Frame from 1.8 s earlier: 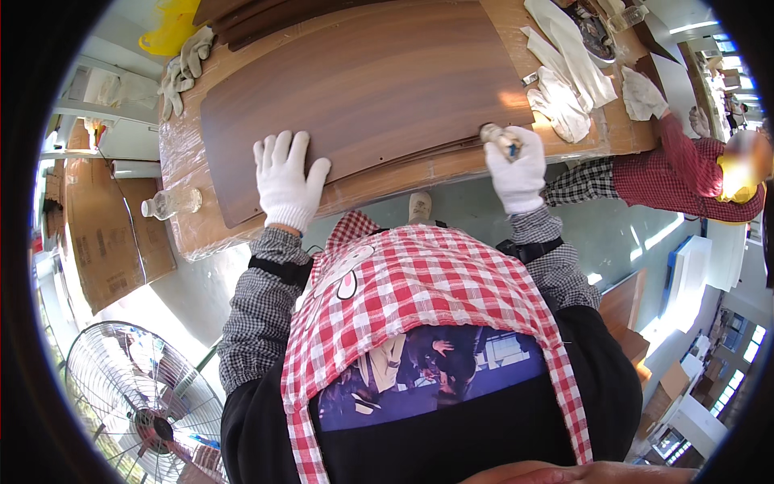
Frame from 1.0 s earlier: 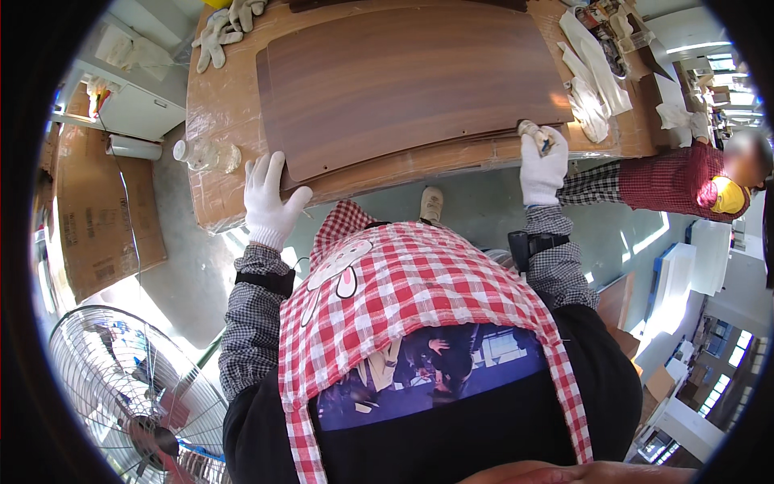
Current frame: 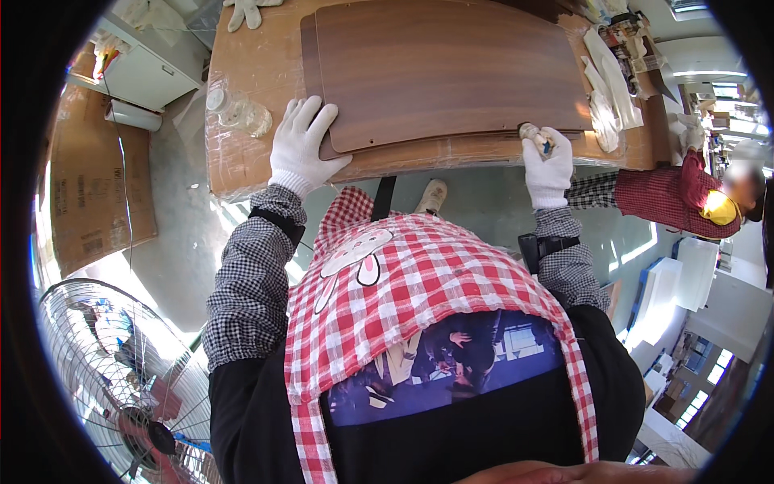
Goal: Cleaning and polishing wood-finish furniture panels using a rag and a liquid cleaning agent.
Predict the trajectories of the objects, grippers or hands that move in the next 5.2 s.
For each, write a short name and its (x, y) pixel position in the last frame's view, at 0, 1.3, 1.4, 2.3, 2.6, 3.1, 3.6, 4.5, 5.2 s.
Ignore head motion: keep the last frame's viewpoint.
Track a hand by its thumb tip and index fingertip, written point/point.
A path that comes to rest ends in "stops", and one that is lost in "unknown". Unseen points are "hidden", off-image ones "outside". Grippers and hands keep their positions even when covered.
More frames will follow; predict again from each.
brown wood-finish panel: (453, 70) (451, 62) (454, 62) (417, 66) stops
rag-wrapped tool with blue handle: (537, 139) (486, 142) (523, 140) (313, 107) (321, 150) (310, 146) (301, 46) outside outside
left hand: (339, 156)/(332, 108) (341, 154)/(333, 107) (341, 154)/(333, 107) (300, 214)/(265, 190) (292, 217)/(255, 199) (299, 212)/(260, 204) (298, 191)/(264, 181) (359, 139)/(305, 117) (358, 120)/(307, 105)
right hand: (524, 138)/(537, 129) (477, 148)/(482, 134) (514, 143)/(521, 130) (309, 128)/(305, 103) (332, 159)/(314, 147) (317, 148)/(302, 148) (308, 54)/(295, 48) outside (308, 0)/outside

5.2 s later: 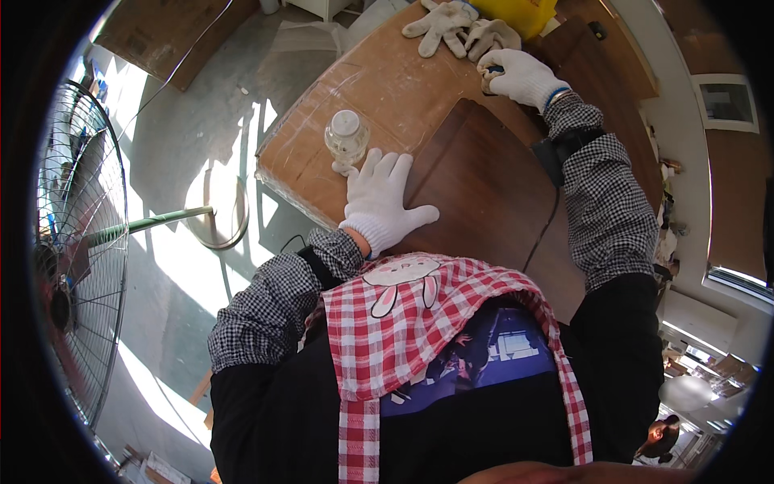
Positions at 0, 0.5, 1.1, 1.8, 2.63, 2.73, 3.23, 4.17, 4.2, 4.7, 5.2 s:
brown wood-finish panel: (502, 200) (502, 200) (502, 200) (502, 200) (515, 231) (516, 230) (496, 236) (495, 231) (495, 232) (491, 223) (491, 223)
rag-wrapped tool with blue handle: (490, 76) (493, 83) (584, 166) (558, 137) (600, 271) (600, 278) (594, 281) (630, 256) (629, 256) (601, 205) (624, 257)
left hand: (428, 212)/(404, 159) (434, 211)/(411, 157) (474, 230)/(483, 171) (516, 157)/(503, 103) (540, 156)/(534, 114) (546, 165)/(540, 125) (594, 247)/(601, 212) (534, 124)/(520, 88) (535, 126)/(521, 89) stops
right hand: (486, 82)/(482, 72) (497, 81)/(488, 72) (585, 168)/(578, 159) (559, 137)/(554, 131) (609, 276)/(607, 269) (604, 283)/(604, 275) (597, 287)/(600, 281) (633, 258)/(630, 251) (632, 257)/(629, 252) (605, 207)/(598, 197) (625, 258)/(623, 252)

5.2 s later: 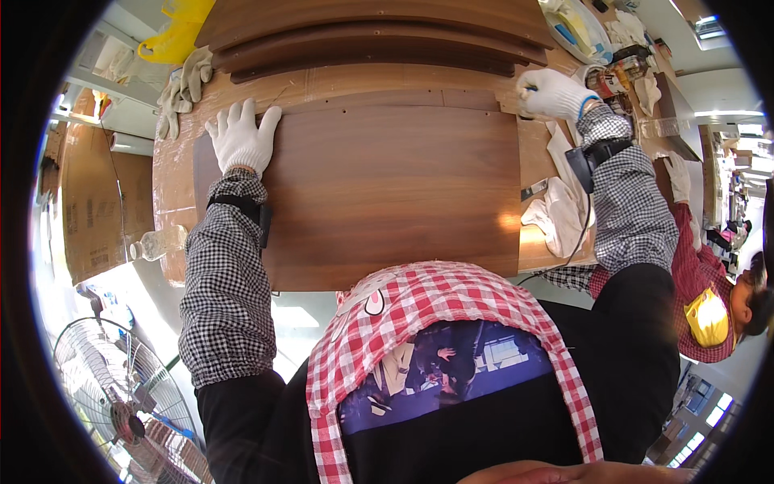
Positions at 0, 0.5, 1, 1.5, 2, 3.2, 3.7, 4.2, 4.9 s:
brown wood-finish panel: (387, 188) (387, 188) (387, 188) (387, 188) (387, 188) (368, 187) (373, 184) (360, 174) (357, 163)
rag-wrapped tool with blue handle: (526, 99) (504, 95) (327, 89) (384, 83) (221, 106) (575, 157) (538, 197) (525, 181) (538, 154)
left hand: (273, 111)/(248, 101) (274, 112)/(248, 101) (275, 156)/(248, 133) (242, 241)/(216, 225) (242, 244)/(217, 226) (216, 239)/(199, 231) (228, 259)/(206, 251) (210, 274)/(207, 265) (187, 268)/(192, 261)
right hand: (525, 100)/(523, 94) (505, 100)/(500, 90) (324, 96)/(326, 89) (379, 85)/(376, 80) (212, 113)/(215, 101) (579, 161)/(570, 154) (543, 196)/(538, 194) (541, 174)/(527, 172) (545, 161)/(542, 155)

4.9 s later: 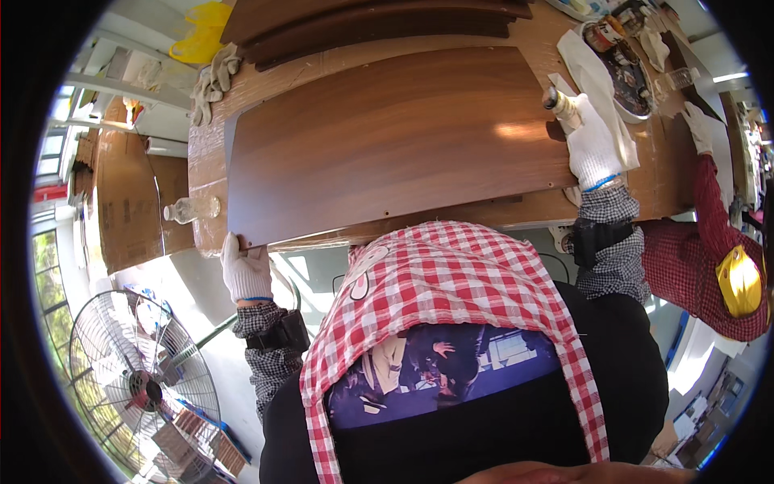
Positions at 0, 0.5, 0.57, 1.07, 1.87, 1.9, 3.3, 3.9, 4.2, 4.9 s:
brown wood-finish panel: (393, 139) (395, 141) (396, 140) (393, 141) (394, 138) (395, 139) (389, 144) (389, 145) (388, 141) (416, 125)
rag-wrapped tool with blue handle: (560, 105) (567, 117) (579, 114) hidden hidden hidden (579, 123) stops
small metal scraper blade: (555, 136) (555, 136) (555, 136) (555, 136) (567, 110) (577, 109) (546, 163) (537, 163) (531, 152) (346, 146)
left hand: (228, 235)/(233, 230) (249, 231)/(246, 228) (249, 228)/(245, 225) (236, 229)/(243, 226) (228, 219)/(238, 225) (228, 220)/(239, 225) (235, 222)/(244, 228) (238, 222)/(248, 230) (244, 221)/(258, 228) (293, 206)/(309, 213)
right hand: (566, 109)/(563, 106) (583, 114)/(567, 114) (593, 110)/(577, 110) (560, 136)/(556, 118) (562, 110)/(562, 92) (569, 103)/(570, 80) (543, 178)/(538, 150) (540, 178)/(537, 152) (535, 165)/(536, 138) (369, 152)/(362, 137)

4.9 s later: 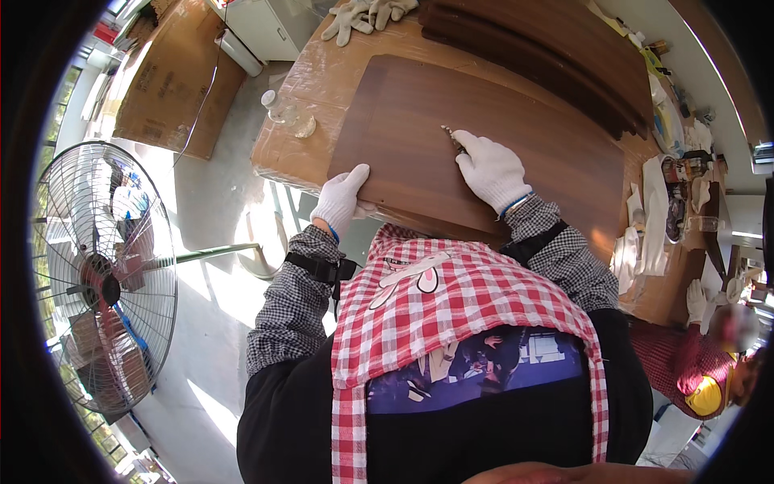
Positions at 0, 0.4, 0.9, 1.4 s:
brown wood-finish panel: (490, 151) (503, 156) (516, 160) (522, 162)
small metal scraper blade: (453, 139) (468, 148) (465, 181) (486, 167)
left hand: (364, 164)/(370, 178) (383, 176)/(386, 192) (403, 185)/(402, 201) (412, 186)/(409, 202)
right hand: (462, 155)/(459, 138) (480, 163)/(475, 146) (485, 185)/(477, 169) (498, 181)/(492, 162)

